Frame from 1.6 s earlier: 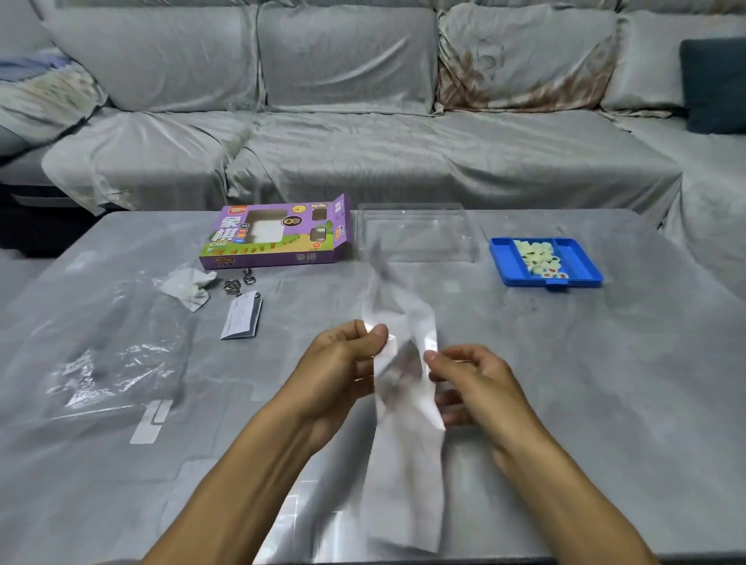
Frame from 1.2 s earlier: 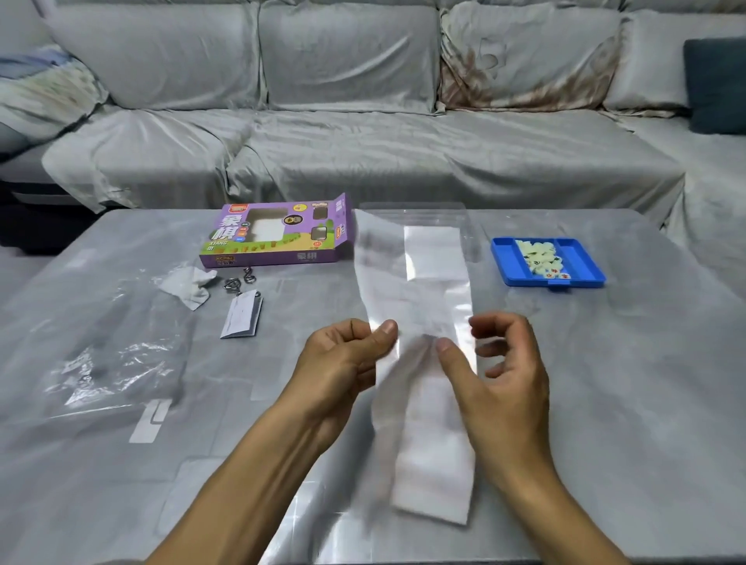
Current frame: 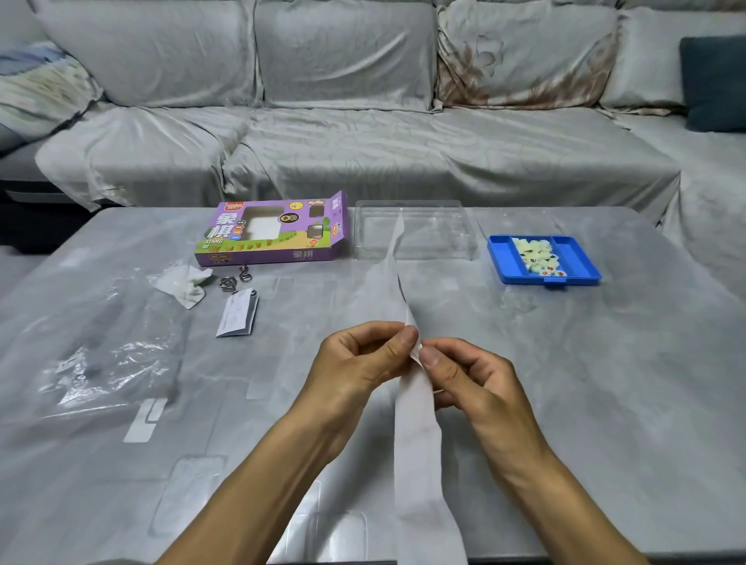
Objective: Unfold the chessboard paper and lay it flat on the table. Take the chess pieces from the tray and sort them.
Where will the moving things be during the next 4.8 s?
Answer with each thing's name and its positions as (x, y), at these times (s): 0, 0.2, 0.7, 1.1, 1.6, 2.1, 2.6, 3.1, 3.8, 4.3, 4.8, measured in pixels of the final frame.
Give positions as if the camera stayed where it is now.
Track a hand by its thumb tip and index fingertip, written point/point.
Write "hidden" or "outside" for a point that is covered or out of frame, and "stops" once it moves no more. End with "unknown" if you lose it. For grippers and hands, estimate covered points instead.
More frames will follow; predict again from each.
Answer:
white paper chessboard with red grid: (413, 390) (409, 391) (411, 391) (414, 395) (419, 398) (425, 387) (399, 388) (392, 386) (393, 389) (386, 384) (392, 385)
left hand: (424, 334)/(419, 339) (414, 327)/(423, 350) (405, 333)/(420, 347) (404, 347)/(418, 342) (412, 355)/(427, 339) (368, 339)/(353, 332) (301, 370)/(314, 366) (389, 417)/(385, 365) (364, 408)/(350, 357) (352, 310)/(335, 282) (343, 448)/(343, 389)
right hand: (425, 353)/(409, 350) (423, 361)/(410, 351) (425, 361)/(412, 352) (423, 358)/(413, 350) (426, 355)/(411, 351) (462, 340)/(458, 366) (497, 368)/(513, 395) (382, 398)/(383, 357) (424, 401)/(438, 350) (413, 392)/(432, 363) (416, 395)/(435, 346)

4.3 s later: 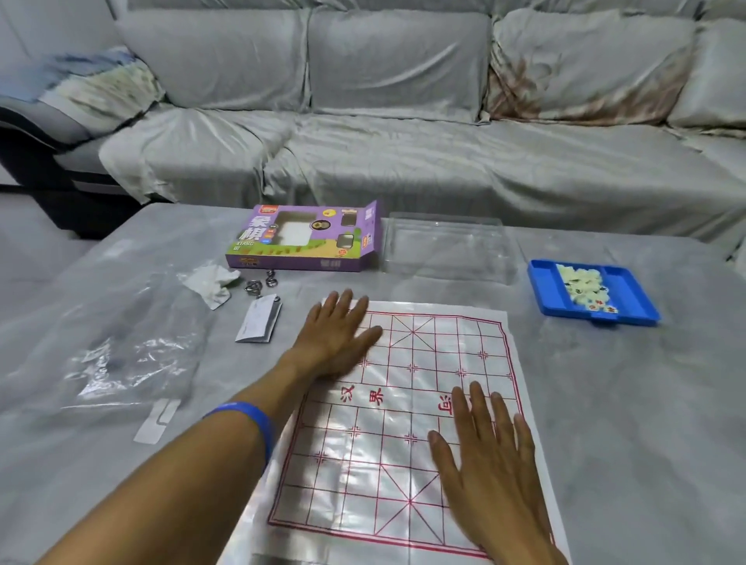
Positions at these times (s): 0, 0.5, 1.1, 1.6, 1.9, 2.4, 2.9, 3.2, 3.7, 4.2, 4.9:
white paper chessboard with red grid: (402, 414) (408, 422) (381, 404) (375, 412) stops
blue plastic tray with clear lid: (593, 292) (593, 292) (593, 292) (593, 292) (592, 291) (660, 384) (671, 417) stops
left hand: (374, 327)/(360, 296) (348, 483)/(355, 416) (326, 454)/(334, 393) (425, 466)/(430, 386) (422, 480)/(406, 429) (421, 471)/(418, 392) (449, 518)/(436, 445) (448, 503)/(455, 441) (451, 499)/(458, 438) (451, 498)/(457, 433) (451, 496)/(457, 431)
right hand: (431, 428)/(456, 396) (434, 435)/(460, 379) (384, 427)/(409, 372) (562, 333)/(578, 303) (566, 329)/(576, 305) (592, 403)/(616, 417) (667, 419)/(660, 409) (664, 425)/(652, 410) (654, 424)/(659, 415) (538, 428)/(537, 419) (559, 400)/(549, 401)

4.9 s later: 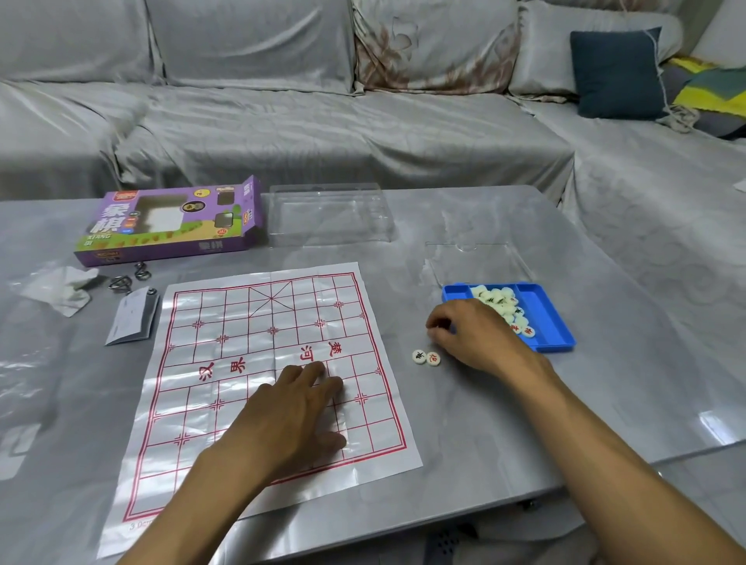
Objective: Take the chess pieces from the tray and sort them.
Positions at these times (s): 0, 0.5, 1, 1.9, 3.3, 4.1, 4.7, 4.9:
round chess piece, black character: hidden hidden (451, 327) (411, 343) stops
round chess piece, black character: hidden hidden hidden (495, 321) (428, 333) stops
round chess piece, red character: hidden hidden hidden hidden hidden (454, 317) (439, 342) (439, 342)
right hand: (433, 327)/(426, 330) (480, 341)/(487, 327) (451, 326)/(450, 321) (502, 331)/(493, 314) (493, 329)/(487, 324) (459, 318)/(459, 317) (528, 334)/(520, 329) (511, 332)/(507, 324)

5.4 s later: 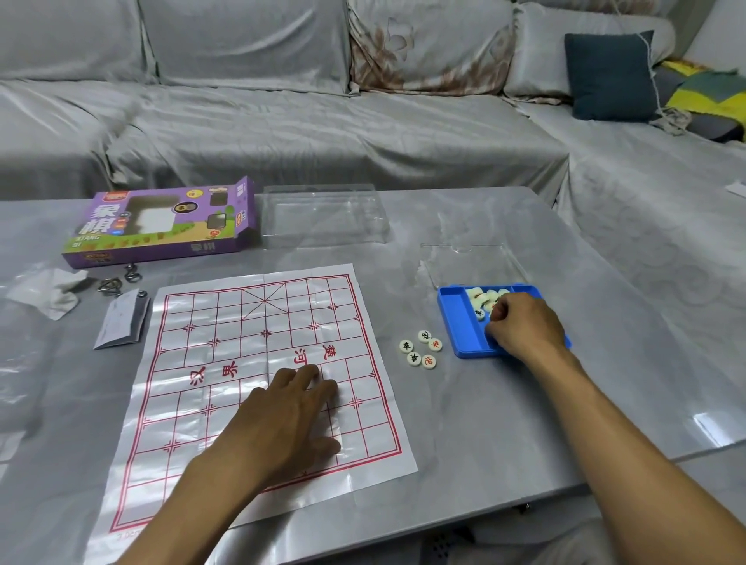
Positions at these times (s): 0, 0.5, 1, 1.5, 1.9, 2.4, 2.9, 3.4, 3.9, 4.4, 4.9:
round chess piece, black character: hidden hidden hidden hidden hidden (469, 295) (418, 323) stops
round chess piece, black character: hidden hidden hidden hidden hidden hidden hidden hidden hidden (447, 303) (435, 332)
right hand: (498, 324)/(495, 324) (421, 328)/(429, 333) (499, 339)/(514, 337) (415, 318)/(413, 312) (469, 297)/(459, 292) (467, 299)/(471, 297) (444, 303)/(443, 307) (481, 308)/(477, 310) (494, 318)/(489, 309) (456, 294)/(452, 301) (484, 293)/(476, 297)

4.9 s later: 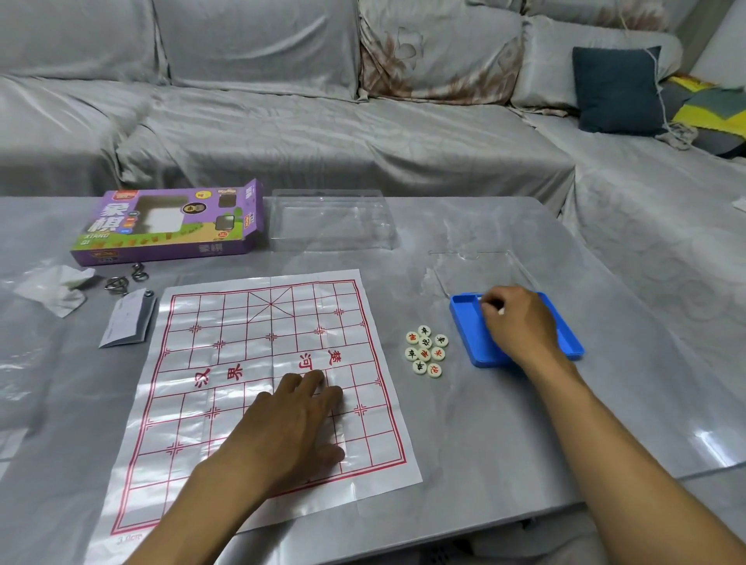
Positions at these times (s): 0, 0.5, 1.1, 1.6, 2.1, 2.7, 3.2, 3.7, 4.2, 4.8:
round chess piece, red character: hidden (516, 324) (443, 340) (445, 328) stops
right hand: (492, 302)/(483, 306) (509, 331)/(506, 315) (439, 334)/(442, 324) (518, 335)/(503, 325) (452, 312)/(452, 311) (524, 328)/(507, 315) (500, 307)/(491, 302) (501, 325)/(504, 320) (482, 302)/(478, 308) (504, 330)/(498, 320)

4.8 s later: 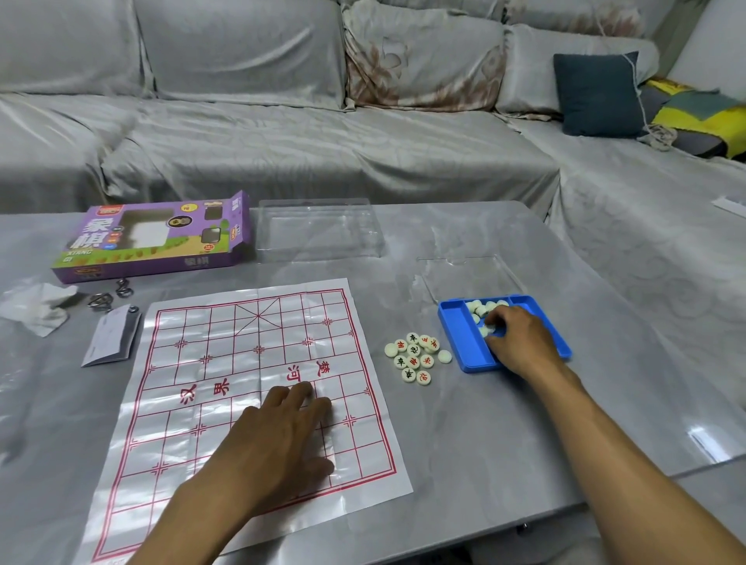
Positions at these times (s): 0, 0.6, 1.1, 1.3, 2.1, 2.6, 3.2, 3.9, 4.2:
round cream chess piece: hidden hidden hidden hidden hidden hidden (451, 338) (445, 367) (445, 367)
right hand: (493, 335)/(486, 325) (490, 335)/(481, 324) (421, 338)/(420, 335) (497, 326)/(475, 315) (467, 316)/(463, 318) (513, 340)/(498, 337) (451, 348)/(447, 335) (512, 338)/(497, 330) (499, 334)/(494, 327)

